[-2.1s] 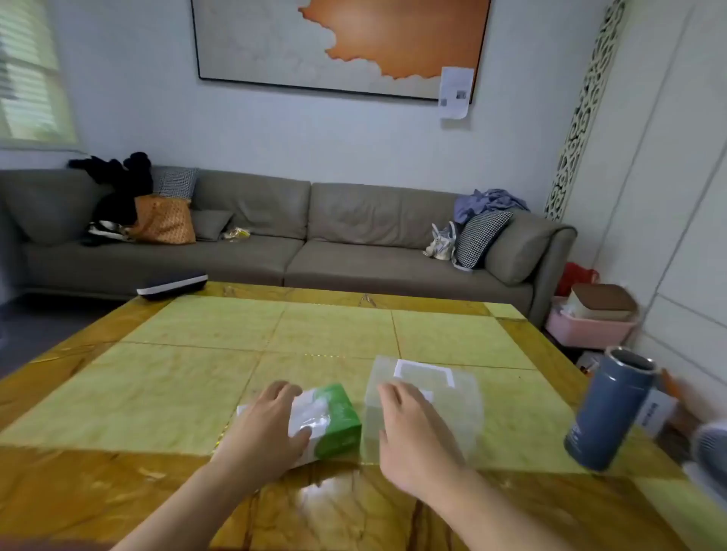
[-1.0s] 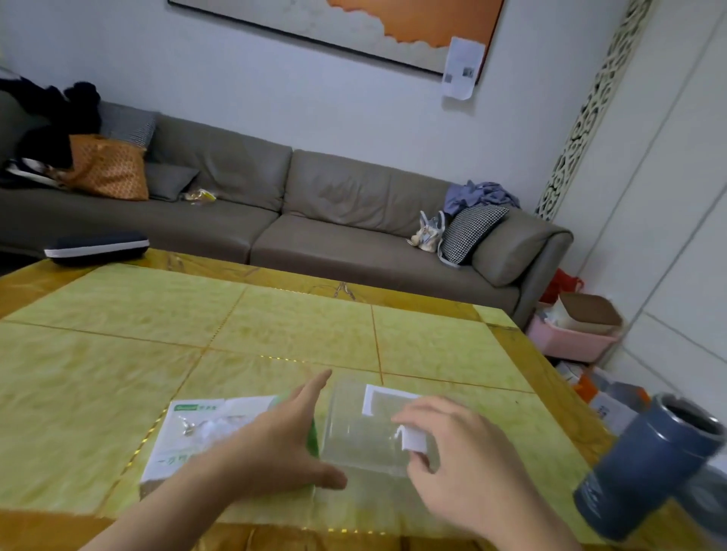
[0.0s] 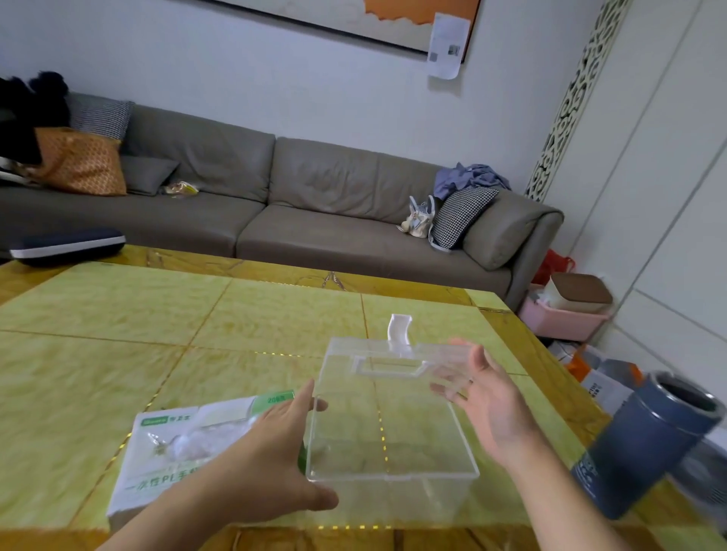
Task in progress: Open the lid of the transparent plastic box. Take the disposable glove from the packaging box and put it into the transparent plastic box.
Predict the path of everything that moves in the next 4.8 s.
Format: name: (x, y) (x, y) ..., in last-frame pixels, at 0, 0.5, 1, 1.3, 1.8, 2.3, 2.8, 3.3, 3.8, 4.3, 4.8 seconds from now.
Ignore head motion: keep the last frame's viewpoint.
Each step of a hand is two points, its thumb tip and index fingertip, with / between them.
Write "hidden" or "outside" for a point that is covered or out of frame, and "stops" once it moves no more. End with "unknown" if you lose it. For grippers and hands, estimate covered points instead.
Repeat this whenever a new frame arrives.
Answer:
transparent plastic box with hinged lid: (390, 432) (380, 440) (361, 454) (296, 476) stops
white and green glove packaging box: (199, 449) (199, 449) (199, 449) (199, 449) (185, 468) (195, 485) (168, 491) (177, 493) (179, 488) (176, 501) (176, 501)
clear disposable glove: (204, 440) (204, 440) (204, 440) (201, 444) (186, 420) (197, 442) (165, 432) (169, 431) (228, 404) (278, 388) (262, 403)
left hand: (344, 492)/(316, 364) (339, 487)/(319, 373) (204, 429)/(205, 416) (200, 423)/(202, 435) (204, 387)/(207, 400) (231, 399)/(235, 407) (198, 392)/(223, 375) (180, 482)/(189, 452) (211, 452)/(217, 367) (224, 460)/(254, 387) (225, 385)/(251, 395)
right hand: (468, 343)/(447, 341) (428, 385)/(421, 399) (413, 372)/(423, 363) (293, 395)/(280, 373) (240, 470)/(229, 473) (248, 522)/(246, 514) (197, 425)/(197, 446) (212, 409)/(198, 432) (293, 355)/(270, 372) (307, 383)/(309, 376) (297, 368)/(299, 383)

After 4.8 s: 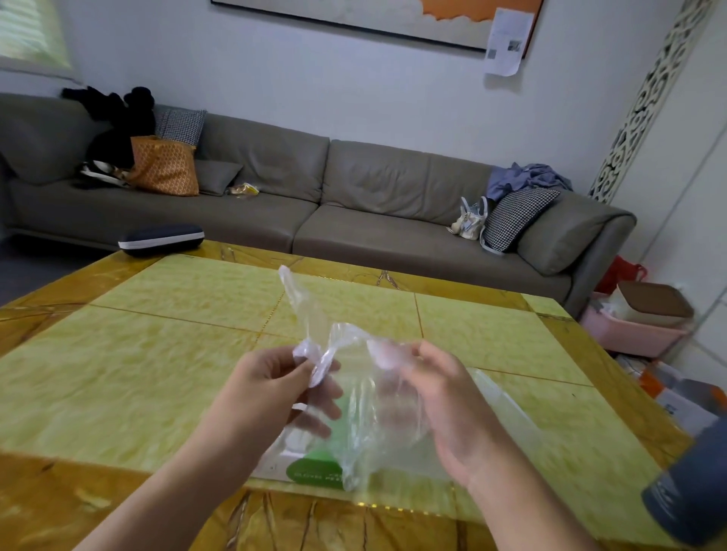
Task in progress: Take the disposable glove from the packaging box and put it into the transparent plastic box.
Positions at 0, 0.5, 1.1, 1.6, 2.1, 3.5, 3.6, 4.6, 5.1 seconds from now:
clear disposable glove: (358, 381) (356, 388) (362, 393) (382, 388) (353, 419) (406, 400) (407, 399) (439, 374) (492, 403)
left hand: (313, 365)/(335, 376) (308, 332)/(320, 384) (318, 429)/(311, 431) (325, 445)/(323, 435) (375, 386)/(373, 350) (336, 452)/(354, 431) (342, 449)/(360, 430) (356, 397)/(368, 376) (452, 390)/(461, 394)
right hand: (379, 355)/(378, 369) (416, 341)/(403, 387) (403, 348)/(402, 383) (421, 355)/(418, 354) (374, 366)/(368, 372) (455, 353)/(447, 362) (457, 351)/(449, 359) (479, 358)/(484, 345) (501, 405)/(502, 401)

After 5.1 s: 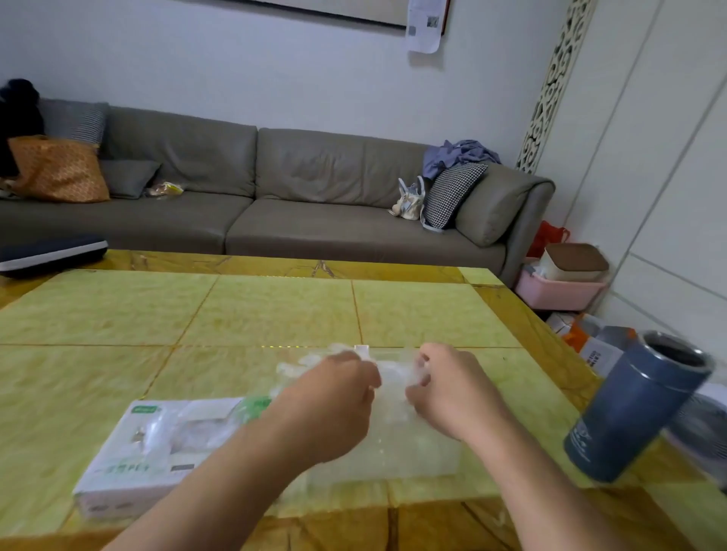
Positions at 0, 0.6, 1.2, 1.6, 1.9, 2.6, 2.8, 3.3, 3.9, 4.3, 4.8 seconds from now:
transparent plastic box with hinged lid: (392, 449) (392, 449) (379, 434) (377, 443) (371, 421) (285, 492) stops
white and green glove packaging box: (176, 452) (176, 452) (176, 452) (176, 452) (176, 452) (176, 452) (176, 452) (167, 481) (172, 475) (185, 479) (184, 484)
clear disposable glove: (386, 392) (405, 451) (376, 475) (371, 478) (371, 508) (374, 484) stops
clear disposable glove: (191, 432) (191, 432) (191, 432) (191, 432) (191, 432) (191, 432) (191, 432) (198, 458) (194, 438) (194, 460) (175, 463)
left hand: (368, 380)/(380, 381) (419, 443)/(392, 425) (371, 471)/(388, 437) (332, 483)/(374, 431) (354, 463)/(365, 477) (208, 394)/(222, 384) (203, 434)/(203, 410) (208, 430)/(216, 430) (199, 400)/(201, 413) (207, 432)/(196, 447) (211, 408)/(210, 417)
right hand: (422, 385)/(422, 380) (441, 388)/(437, 396) (405, 454)/(404, 458) (408, 476)/(408, 436) (397, 452)/(400, 444) (370, 418)/(342, 433) (343, 396)/(313, 408) (212, 489)/(206, 492) (231, 505)/(213, 474) (232, 525)/(227, 480) (234, 478)/(236, 457)

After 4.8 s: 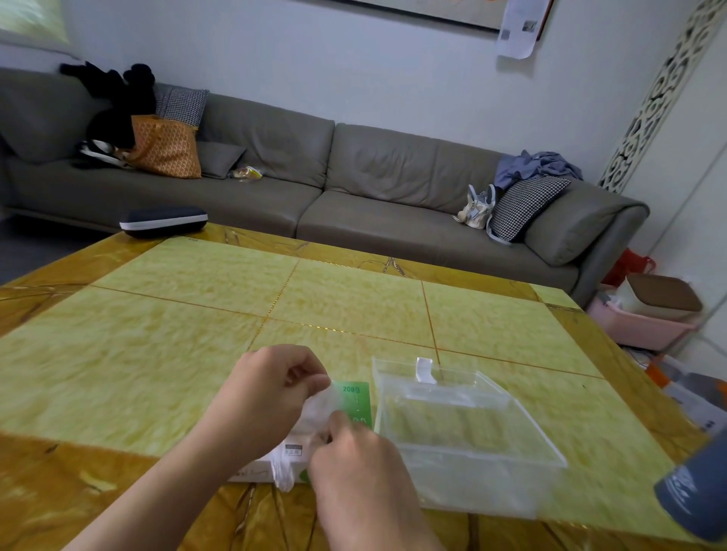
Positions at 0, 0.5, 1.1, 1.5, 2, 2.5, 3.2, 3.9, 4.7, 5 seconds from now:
clear disposable glove: (309, 420) (304, 413) (306, 347) (380, 377) (344, 370) (381, 396) (329, 368) (376, 386) (406, 400) (400, 406)
left hand: (323, 379)/(326, 387) (324, 377)/(320, 392) (288, 323)/(320, 336) (350, 377)/(380, 381) (335, 342)/(345, 347) (371, 409)/(373, 367) (310, 323)/(312, 333) (329, 337)/(335, 348) (346, 397)/(353, 401) (362, 392)/(367, 386)
right hand: (339, 446)/(337, 427) (346, 517)/(337, 484) (364, 385)/(343, 384) (404, 330)/(417, 361) (405, 358)/(418, 370) (403, 353)/(401, 359) (398, 373)/(391, 387) (411, 366)/(409, 376) (430, 340)/(450, 364) (407, 348)/(432, 356)

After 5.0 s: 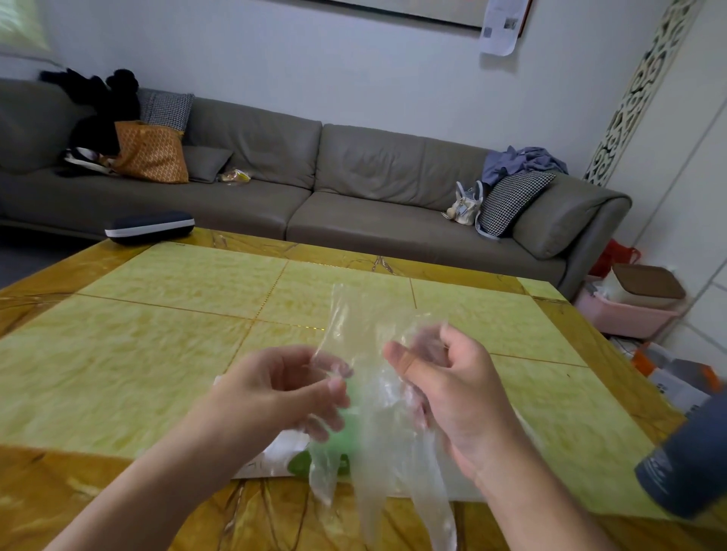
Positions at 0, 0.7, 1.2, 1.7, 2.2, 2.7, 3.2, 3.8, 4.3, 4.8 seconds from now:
transparent plastic box with hinged lid: (437, 466) (437, 466) (437, 466) (437, 466) (450, 448) (439, 449) (454, 436) (462, 433) (448, 438) (448, 438)
clear disposable glove: (375, 398) (369, 399) (444, 416) (499, 411) (522, 464) (536, 470) (483, 472) (487, 493) (484, 492) (445, 474)
left hand: (341, 387)/(347, 381) (316, 369)/(319, 376) (335, 362)/(333, 340) (462, 410)/(447, 398) (458, 485)/(449, 434) (423, 459)/(426, 455) (427, 483)/(447, 447) (436, 481)/(421, 453) (428, 443)/(416, 436) (370, 381)/(384, 380)
right hand: (384, 342)/(411, 350) (407, 358)/(411, 355) (430, 367)/(437, 370) (479, 400)/(489, 416) (502, 418)/(507, 425) (487, 403)/(476, 404) (473, 484)/(460, 466) (478, 478)/(473, 441) (468, 456)/(464, 457) (441, 406)/(427, 415)

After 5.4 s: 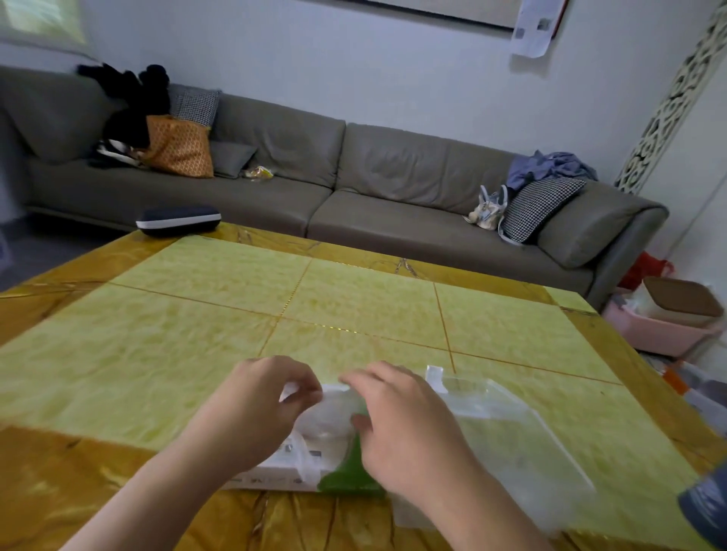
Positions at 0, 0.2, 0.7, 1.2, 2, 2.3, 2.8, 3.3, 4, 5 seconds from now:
white and green glove packaging box: (307, 454) (307, 454) (307, 489) (314, 498) (297, 467) (305, 460) stops
clear disposable glove: (321, 420) (323, 426) (319, 427) (307, 441) (366, 389) (384, 410) (393, 393) (424, 346) (385, 371) (380, 334)
clear disposable glove: hidden hidden hidden hidden hidden hidden (345, 473) (293, 419) (251, 427) (251, 427)
left hand: (321, 386)/(319, 398) (319, 376)/(315, 390) (335, 454)/(330, 413) (326, 485)/(336, 417) (323, 442)/(318, 377) (353, 383)/(360, 374) (377, 432)/(359, 414) (261, 391)/(267, 377) (381, 401)/(389, 390) (355, 364)/(364, 346)
right hand: (360, 406)/(343, 383) (358, 408)/(365, 428) (343, 401)/(357, 414) (312, 424)/(322, 440) (422, 324)/(418, 347) (419, 349)/(438, 361) (403, 370)/(430, 365) (472, 336)/(467, 338) (437, 365)/(445, 396) (456, 375)/(451, 379)

